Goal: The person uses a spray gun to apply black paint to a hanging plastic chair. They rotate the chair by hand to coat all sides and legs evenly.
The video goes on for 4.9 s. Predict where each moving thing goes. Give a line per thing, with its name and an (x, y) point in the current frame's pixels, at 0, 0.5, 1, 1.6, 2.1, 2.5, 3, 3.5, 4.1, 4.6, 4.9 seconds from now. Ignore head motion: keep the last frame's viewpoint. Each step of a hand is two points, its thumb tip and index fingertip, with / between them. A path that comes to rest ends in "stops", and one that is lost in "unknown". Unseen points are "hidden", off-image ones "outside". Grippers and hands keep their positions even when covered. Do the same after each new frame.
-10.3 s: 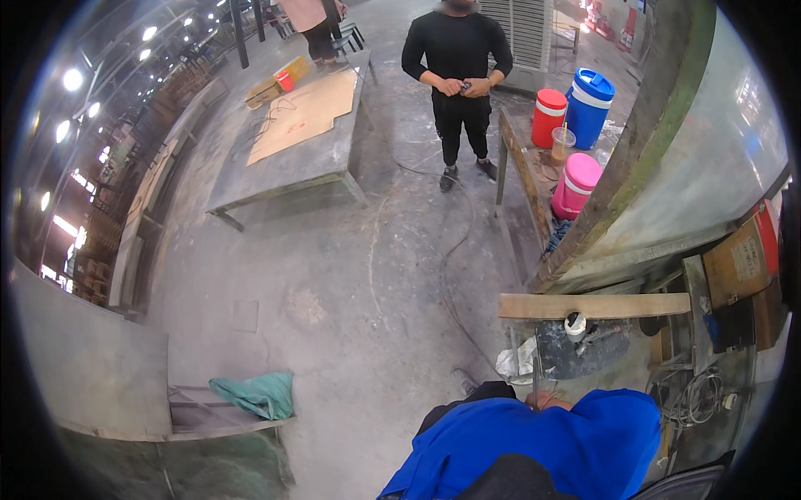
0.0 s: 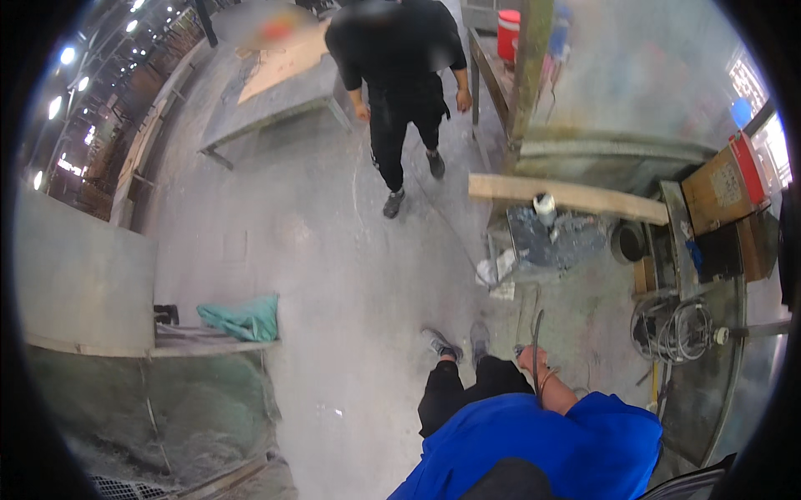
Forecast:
metal spray gun with hose: (521, 354) (546, 395) (582, 323) hidden hidden hidden hidden hidden hidden hidden hidden
right hand: (521, 361)/(526, 357) (541, 400)/(551, 398) (582, 338)/(590, 326) (579, 470)/(581, 463) (576, 450)/(577, 446) (556, 448)/(560, 440) (569, 445)/(574, 439) (575, 451)/(581, 445) (572, 449)/(577, 441) (570, 456)/(575, 448) (574, 456)/(579, 448)

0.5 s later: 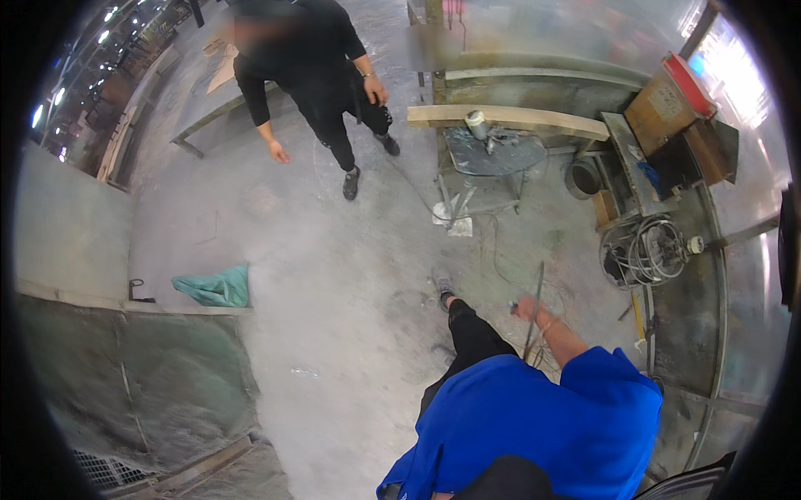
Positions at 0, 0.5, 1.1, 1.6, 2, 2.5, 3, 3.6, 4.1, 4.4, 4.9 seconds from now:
metal spray gun with hose: (516, 307) (524, 199) hidden hidden hidden hidden hidden hidden hidden hidden hidden
right hand: (512, 313)/(522, 312) (529, 214)/(534, 202) (575, 397)/(575, 390) (566, 378)/(567, 375) (542, 373)/(545, 365) (557, 371)/(561, 367) (565, 381)/(571, 375) (562, 378)/(566, 370) (561, 385)/(565, 377) stops

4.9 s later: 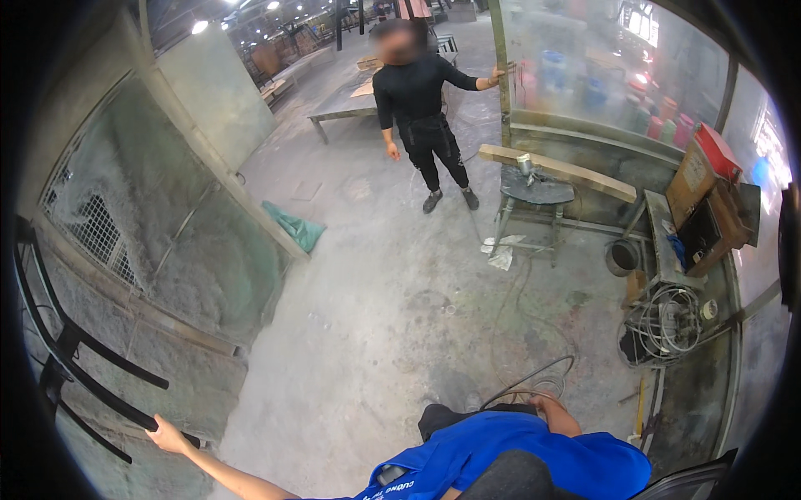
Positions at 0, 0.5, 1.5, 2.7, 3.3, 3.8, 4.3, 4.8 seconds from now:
metal spray gun with hose: hidden hidden (376, 341) (305, 445) (377, 451) (384, 438) (403, 427) (412, 421)
left hand: (153, 415)/(147, 423) (154, 426)/(151, 426) (103, 367)/(106, 378) (101, 354)/(104, 362) (117, 368)/(120, 374) (157, 420)/(154, 422) (329, 466)/(341, 462) (356, 471)/(345, 464)
right hand: (528, 403)/(535, 403) (530, 402)/(534, 402) (383, 344)/(370, 337) (167, 400)/(153, 382) (178, 409)/(165, 392) (202, 436)/(201, 435) (202, 457)/(197, 454) (393, 431)/(402, 420)

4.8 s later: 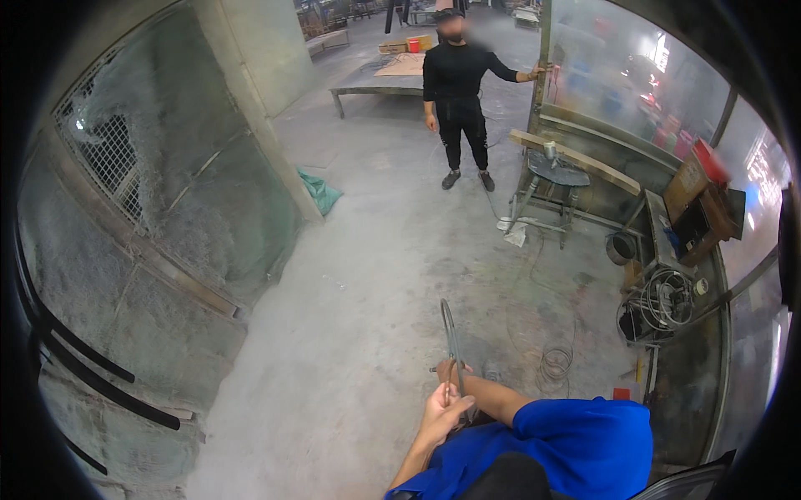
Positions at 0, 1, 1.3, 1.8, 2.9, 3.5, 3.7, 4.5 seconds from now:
metal spray gun with hose: (466, 372) (383, 345) (385, 409) (270, 460) outside outside hidden outside
left hand: (473, 398)/(458, 393) (137, 376)/(131, 383) (148, 417)/(144, 423) outside outside unknown
right hand: (446, 385)/(454, 373) (386, 355)/(396, 348) (392, 424)/(401, 421) (287, 431)/(287, 473) outside outside unknown

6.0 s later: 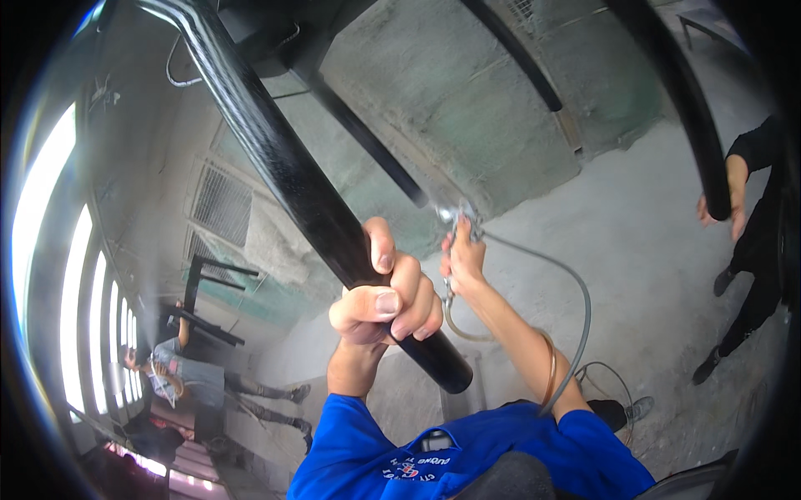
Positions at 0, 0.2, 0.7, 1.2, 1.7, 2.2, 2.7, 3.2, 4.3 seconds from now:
black chair: (282, 31) outside (352, 18) (381, 8) outside outside (351, 31) (383, 0) outside
metal spray gun with hose: (461, 220) (504, 231) (558, 33) outside hidden hidden outside (614, 109) hidden
left hand: (384, 299)/(380, 259) (430, 246)/(420, 216) (462, 227)/(448, 207) (472, 226)/(461, 214) (474, 222)/(464, 210) (509, 206)/(497, 195) (386, 170)/(377, 179) (379, 166)/(372, 168) (382, 176)/(379, 166)
right hand: (464, 215)/(451, 239) (500, 228)/(492, 247) (560, 59)/(550, 82) outside unknown

